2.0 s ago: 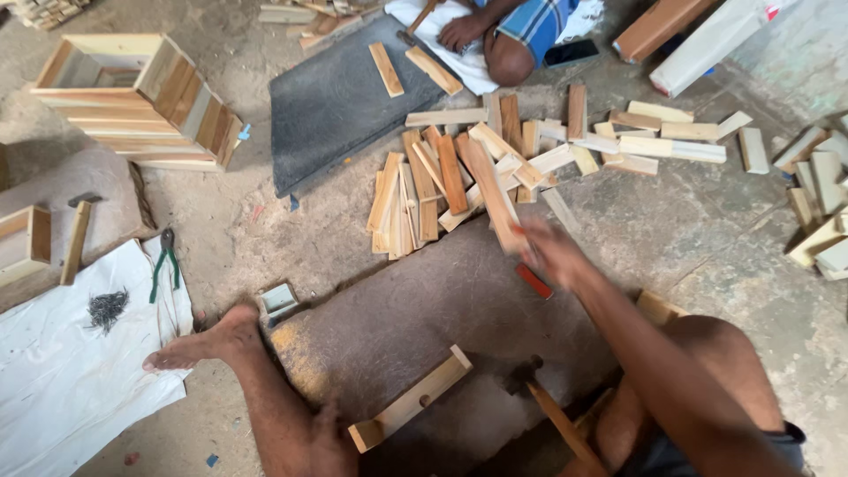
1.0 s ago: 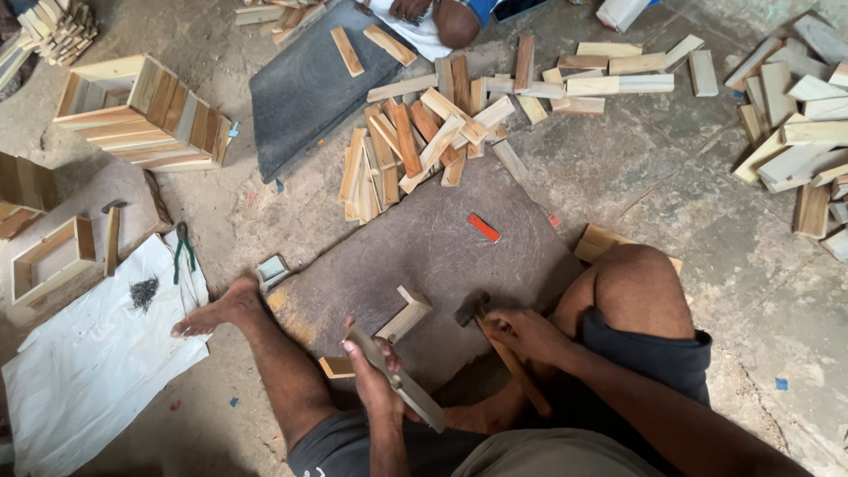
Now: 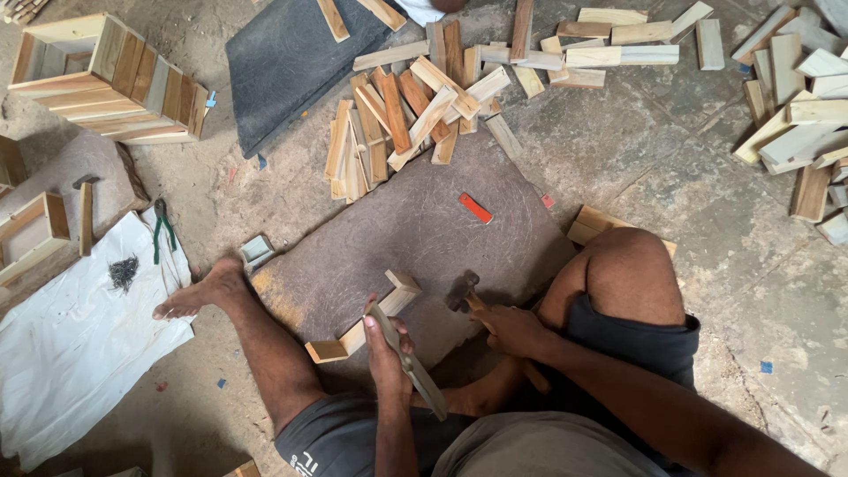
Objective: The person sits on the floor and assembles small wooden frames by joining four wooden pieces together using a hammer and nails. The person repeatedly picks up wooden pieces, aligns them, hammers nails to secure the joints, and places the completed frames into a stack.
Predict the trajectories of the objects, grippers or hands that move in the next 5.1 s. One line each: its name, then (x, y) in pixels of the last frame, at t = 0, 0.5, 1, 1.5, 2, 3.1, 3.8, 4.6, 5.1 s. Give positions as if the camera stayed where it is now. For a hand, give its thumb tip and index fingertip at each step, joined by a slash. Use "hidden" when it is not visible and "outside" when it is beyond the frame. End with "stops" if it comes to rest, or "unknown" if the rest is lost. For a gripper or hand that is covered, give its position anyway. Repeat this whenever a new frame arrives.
wooden-handled hammer: (488, 322) (488, 322) (488, 322) (470, 302) (480, 290) (407, 253) (475, 301) (493, 273) (459, 283)
pale wooden frame assembly: (363, 326) (363, 326) (363, 326) (361, 299) (365, 293) (332, 313) (344, 326) (359, 311) (361, 300)
long pale wooden slat: (407, 360) (407, 361) (333, 278) (347, 299) (350, 296) (339, 304) (351, 324) (353, 310) (349, 304)
left hand: (366, 318)/(374, 294) (364, 321)/(374, 298) (360, 263)/(333, 246) (398, 278)/(376, 256) (399, 275)/(382, 251) (399, 285)/(359, 243) (371, 281)/(368, 266) (411, 290)/(394, 263) (404, 294)/(389, 268)
right hand: (494, 339)/(473, 313) (487, 339)/(474, 313) (478, 333)/(480, 318) (476, 330)/(467, 303) (479, 325)/(470, 295) (474, 284)/(471, 255) (513, 330)/(524, 330) (516, 330)/(518, 321) (469, 334)/(470, 327)

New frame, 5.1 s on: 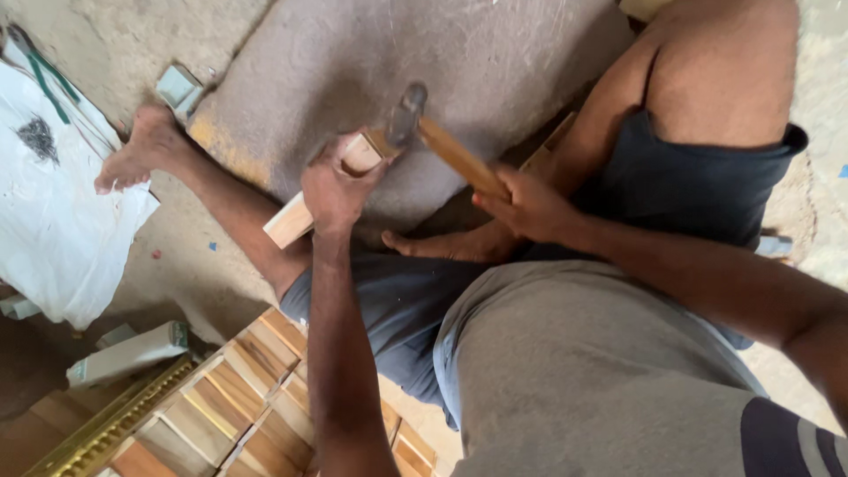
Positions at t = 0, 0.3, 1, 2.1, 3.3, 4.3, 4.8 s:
wooden-handled hammer: (453, 152) (456, 135) (468, 145) (449, 114) (414, 196) stops
pale wooden frame assembly: (331, 189) (336, 189) (337, 187) (322, 202) (411, 190) (433, 176) (415, 170)
long pale wooden slat: (323, 189) (325, 190) (326, 187) (321, 194) (362, 197) (391, 181) (369, 173)
left hand: (389, 162)/(361, 130) (386, 158)/(356, 135) (388, 155)/(357, 142) (384, 171)/(352, 133) (409, 201)/(356, 185) (420, 186)/(371, 168) (410, 186)/(361, 171)
right hand: (476, 200)/(478, 188) (483, 183)/(491, 174) (497, 196)/(493, 162) (500, 163)/(510, 151) (475, 201)/(460, 135) (504, 188)/(484, 135) (489, 191)/(475, 136)

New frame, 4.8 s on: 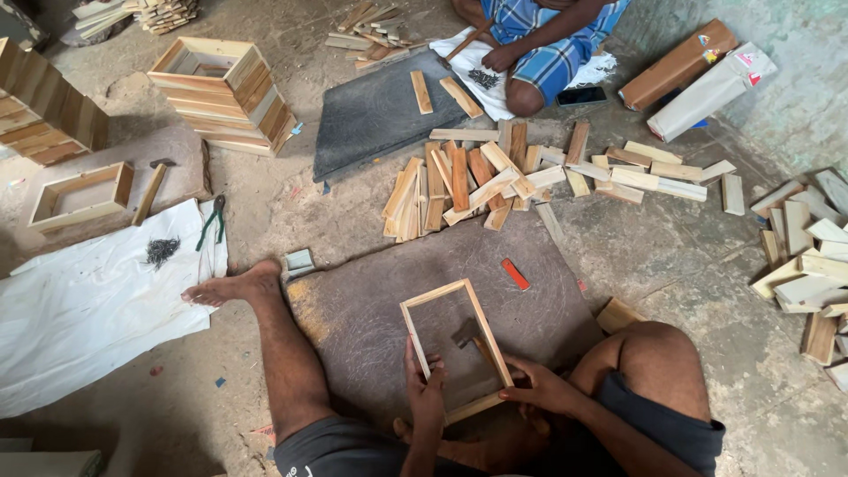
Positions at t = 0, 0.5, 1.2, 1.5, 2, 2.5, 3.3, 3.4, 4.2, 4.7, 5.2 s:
pale wooden frame assembly: (457, 351) (445, 351) outside outside outside outside hidden hidden hidden hidden hidden
long reddish wooden slat with a knot: (460, 179) (460, 179) (460, 179) (460, 179) (460, 179) (460, 179) (460, 179) (460, 179) (460, 179) (483, 155) (462, 169)
long cream wooden slat: (481, 196) (481, 196) (481, 196) (481, 196) (481, 196) (481, 196) (481, 196) (481, 196) (518, 149) (504, 159) (504, 159)
left hand: (442, 365)/(409, 338) (434, 373)/(400, 344) outside outside outside (142, 461)/outside (279, 230)/(219, 236) (282, 220)/(217, 236) (294, 220)/(232, 227) (289, 226)/(225, 231) (285, 225)/(220, 235)
right hand: (502, 395)/(498, 356) (500, 401)/(492, 346) (472, 362)/(455, 335) (473, 337)/(461, 310) (473, 340)/(460, 311) (483, 362)/(470, 343) (496, 212)/(511, 202) (496, 182)/(514, 173) (481, 193)/(497, 195) (476, 183)/(495, 187) (473, 188)/(477, 197)

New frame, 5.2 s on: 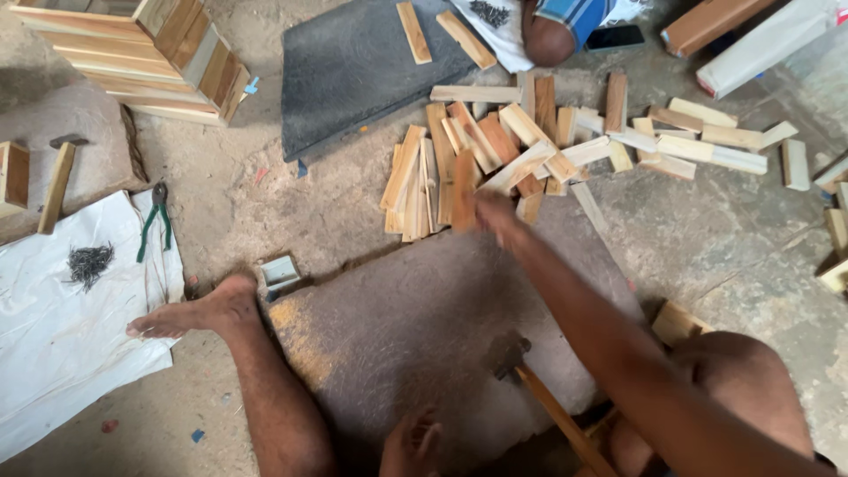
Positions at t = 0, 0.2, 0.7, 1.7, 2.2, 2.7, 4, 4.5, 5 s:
long reddish wooden slat with a knot: (464, 192) (415, 337) (344, 371) (357, 390) (364, 404) (349, 386) (350, 403) (359, 403) (365, 418)
short wooden piece: hidden hidden hidden (628, 266) (640, 254) (643, 235) (417, 377) (446, 356) (442, 376)
left hand: (239, 279)/(151, 314) (234, 282)/(147, 318) (165, 279)/(145, 307) (230, 245)/(150, 316) (273, 317)/(255, 315) (328, 377)/(346, 357) (302, 376)/(328, 342) (294, 382)/(315, 349) (290, 391)/(305, 360)
right hand: (468, 192)/(473, 203) (442, 365)/(440, 364) (623, 265)/(628, 257) (632, 277)/(643, 249) (649, 246)/(645, 247) (658, 237)/(642, 223) (421, 375)/(415, 339) (450, 381)/(442, 336) (445, 393)/(434, 355)

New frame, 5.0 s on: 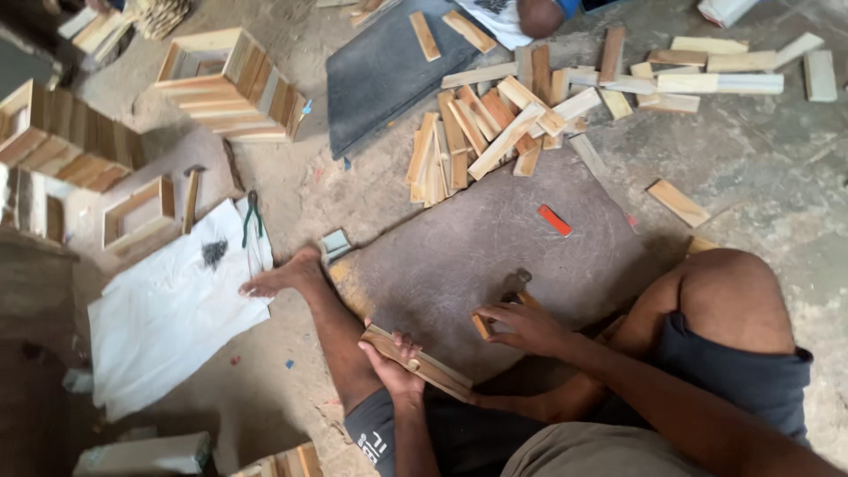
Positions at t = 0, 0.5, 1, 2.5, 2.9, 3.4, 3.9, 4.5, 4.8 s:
wooden-handled hammer: (527, 299) (527, 299) (527, 299) (632, 287) (568, 291) (575, 360) stops
long reddish wooden slat with a knot: (417, 363) (418, 349) (428, 317) (427, 317) (423, 301) (462, 328) (469, 326) (461, 328) (371, 341)
short wooden piece: (482, 325) (470, 306) (476, 294) (477, 296) (412, 237) (410, 299) (419, 299) (409, 308) (425, 354)
short wooden piece: (678, 203) (678, 203) (678, 203) (678, 203) (678, 203) (698, 191) (649, 187) (537, 282) (522, 319)
left hand: (355, 342)/(366, 318) (372, 318)/(376, 297) (482, 308)/(465, 279) (481, 315)/(465, 291) (399, 271)/(390, 279) (409, 322)/(403, 327) (416, 302)/(396, 295) (480, 335)/(482, 319) (358, 319)/(346, 298)
right hand: (484, 339)/(472, 306) (483, 309)/(469, 296) (478, 311)/(469, 278) (577, 338)/(591, 346) (583, 339)/(589, 345) (664, 183)/(678, 167) (639, 193)/(658, 167) (543, 315)/(535, 268) (521, 337)/(517, 299)

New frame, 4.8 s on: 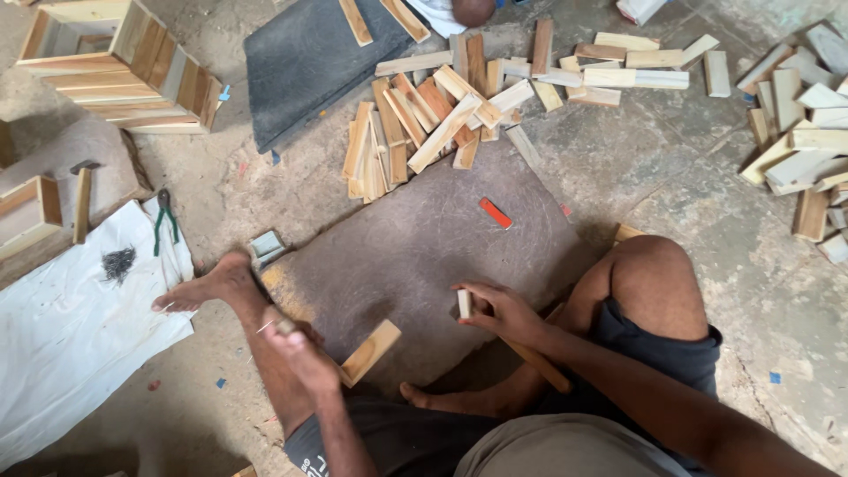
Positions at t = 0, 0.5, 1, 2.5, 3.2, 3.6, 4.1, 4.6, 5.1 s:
wooden-handled hammer: (533, 358) (533, 358) (533, 358) (485, 262) (502, 324) (509, 347) stops
long reddish wooden slat with a knot: (311, 347) (358, 315) (379, 304) (372, 329) (370, 295) (390, 321) (381, 318) (371, 318) (371, 318)
short wooden piece: (371, 352) (309, 350) hidden hidden hidden (335, 355) (324, 357) (308, 352) (308, 352)
short wooden piece: (465, 303) (422, 287) (434, 275) (417, 299) (395, 259) (418, 277) (411, 278) (402, 284) (402, 284)
long cream wooden slat: (444, 133) (444, 133) (444, 133) (444, 133) (444, 133) (444, 133) (425, 166) (522, 307) (344, 299)
left hand: (294, 327)/(278, 305) (420, 301)/(402, 267) (431, 297)/(416, 269) (433, 306)/(416, 273) (374, 318)/(347, 296) (362, 360)/(354, 353) (349, 360)/(348, 346) (447, 346)/(403, 300) (337, 247)/(327, 230)
right hand: (466, 321)/(459, 284) (425, 305)/(415, 277) (429, 304)/(417, 273) (519, 302)/(514, 283) (538, 368)/(536, 357) (442, 241)/(456, 212) (438, 188)/(440, 185) (549, 301)/(530, 272) (495, 285)/(495, 269)

